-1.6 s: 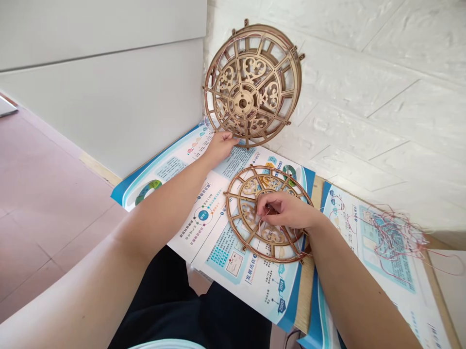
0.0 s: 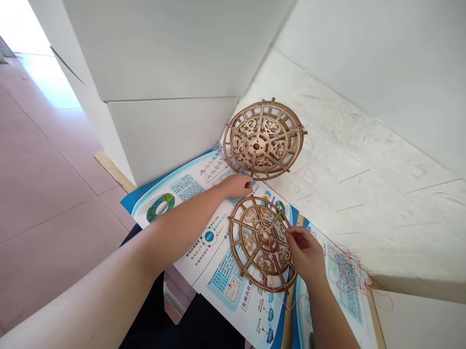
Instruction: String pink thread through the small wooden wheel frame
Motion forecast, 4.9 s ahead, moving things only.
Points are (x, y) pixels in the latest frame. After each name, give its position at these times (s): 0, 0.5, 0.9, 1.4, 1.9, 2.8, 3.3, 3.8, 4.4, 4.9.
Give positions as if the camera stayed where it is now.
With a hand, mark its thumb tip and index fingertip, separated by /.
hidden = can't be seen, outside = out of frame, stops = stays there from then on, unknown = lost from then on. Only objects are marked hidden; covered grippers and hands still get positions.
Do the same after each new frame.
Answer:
small wooden wheel frame: (264, 242) (264, 242) (263, 242) (263, 242) (263, 243) (263, 243) (262, 242) (259, 245) (254, 249) (257, 251)
pink thread strand: (287, 242) (273, 250) (273, 249) (274, 252) (275, 251) (275, 252) (275, 249) (290, 242) (282, 241) (281, 242)
left hand: (250, 191)/(245, 189) (257, 198)/(257, 197) (256, 216)/(267, 220) (253, 215)/(268, 220) (254, 196)/(262, 196) (253, 196)/(258, 198) (255, 200)/(257, 196) unknown
right hand: (286, 231)/(286, 232) (276, 231)/(276, 232) (278, 233)/(277, 230) (278, 236)/(281, 224) (279, 236)/(284, 223) (277, 238)/(279, 223) (280, 235)/(279, 225) (298, 236)/(294, 233) (288, 236)/(288, 228) (289, 236)/(288, 229)

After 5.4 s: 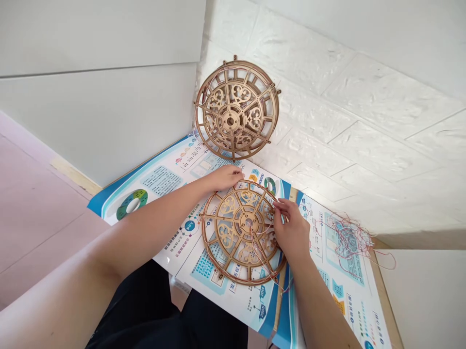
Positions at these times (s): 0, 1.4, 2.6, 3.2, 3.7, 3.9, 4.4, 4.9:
pink thread strand: (262, 228) (258, 238) (259, 242) (260, 246) stops
right hand: (280, 211)/(278, 201) (275, 210)/(267, 205) (278, 208)/(276, 205) (274, 208)/(265, 201) (271, 209)/(260, 204) (271, 208)/(263, 199) (271, 208)/(263, 201) (270, 208)/(260, 202)

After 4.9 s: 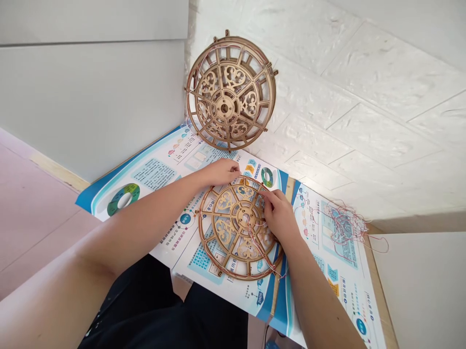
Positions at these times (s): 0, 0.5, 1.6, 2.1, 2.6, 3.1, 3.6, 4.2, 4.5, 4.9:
small wooden wheel frame: (240, 228) (240, 228) (240, 227) (245, 229) (247, 236) (247, 236) (247, 236) (246, 224) (252, 209) (254, 212)
pink thread strand: (256, 238) (256, 238) (256, 237) (258, 235) (254, 236) (254, 237) (254, 237) (259, 229) (262, 213) (260, 211)
left hand: (240, 174)/(238, 178) (239, 174)/(238, 178) (239, 174)/(238, 178) (246, 184)/(251, 175) (245, 187)/(255, 177) (248, 187)/(254, 179) (246, 192)/(254, 179) (244, 185)/(251, 172) (242, 176)/(246, 162) (244, 176)/(248, 163)
right hand: (267, 198)/(257, 192) (266, 198)/(257, 193) (270, 199)/(268, 187) (260, 201)/(259, 190) (257, 201)/(251, 191) (257, 202)/(247, 192) (256, 201)/(247, 192) (263, 202)/(259, 191) (269, 201)/(268, 192) (263, 199)/(258, 196)

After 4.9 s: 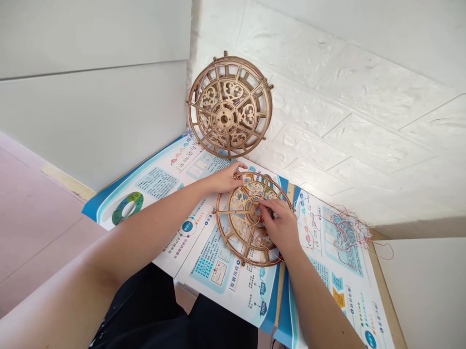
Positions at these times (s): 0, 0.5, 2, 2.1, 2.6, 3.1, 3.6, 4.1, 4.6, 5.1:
pink thread strand: (261, 217) (262, 218) (258, 223) (258, 224) (256, 225) (248, 222) (250, 223) (250, 221) (248, 220) (244, 222)
left hand: (244, 183)/(248, 170) (241, 182)/(244, 163) (239, 200)/(254, 168) (237, 202)/(254, 169) (236, 206)/(254, 170) (238, 205)/(254, 169) (237, 202)/(252, 170) (239, 199)/(252, 170) stops
right hand: (264, 205)/(258, 202) (269, 205)/(262, 200) (263, 208)/(258, 207) (263, 208)/(258, 207) (261, 213)/(254, 211) (250, 222)/(243, 221) (255, 216)/(248, 215) (250, 213)/(245, 211) (251, 212)/(244, 212) (244, 217)/(237, 218)

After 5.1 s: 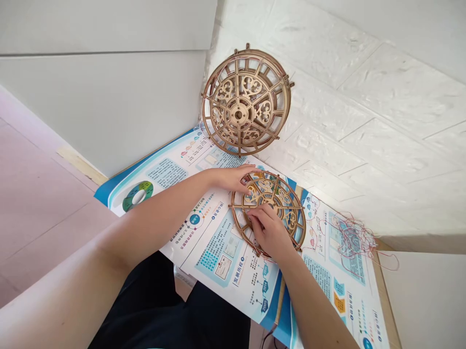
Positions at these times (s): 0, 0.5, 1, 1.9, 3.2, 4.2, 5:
small wooden wheel frame: (268, 213) (268, 213) (269, 214) (268, 214) (267, 214) (258, 207) (267, 207)
pink thread strand: (252, 221) (253, 220) (255, 221) (255, 219) (269, 220) (278, 211) (269, 210)
left hand: (250, 197)/(262, 172) (249, 197)/(263, 172) (249, 196)/(264, 173) (247, 204)/(267, 173) (254, 198)/(263, 170) (248, 174)/(250, 171) (269, 211)/(268, 212)
right hand: (253, 216)/(246, 216) (256, 213)/(249, 213) (257, 212)/(250, 211) (257, 213)/(250, 211) (274, 207)/(271, 207) (283, 204)/(281, 209) (276, 213)/(267, 211)

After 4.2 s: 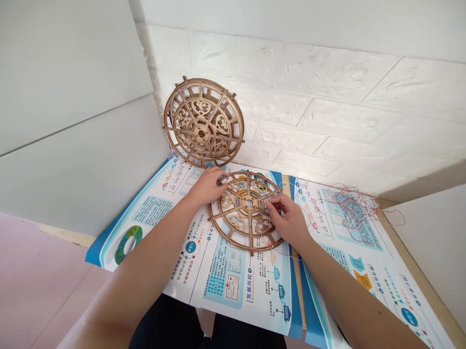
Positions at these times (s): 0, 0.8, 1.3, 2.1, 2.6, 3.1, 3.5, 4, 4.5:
pink thread strand: (265, 209) (254, 212) (254, 214) (250, 211) (250, 209) (251, 215) (249, 213) (256, 213) (257, 212)
left hand: (228, 184)/(230, 179) (254, 213)/(254, 214) (252, 214)/(249, 217) (247, 206)/(242, 207) (243, 194)/(240, 198) (246, 204)/(240, 203) (246, 207)/(242, 208) (256, 223)/(258, 205) (255, 215)/(258, 207)
right hand: (266, 201)/(267, 206) (260, 213)/(252, 214) (261, 215)/(251, 218) (257, 219)/(253, 222) (259, 221)/(256, 223) (257, 214)/(253, 210) (253, 220)/(249, 214) (260, 212)/(255, 213) (261, 212)/(263, 220)

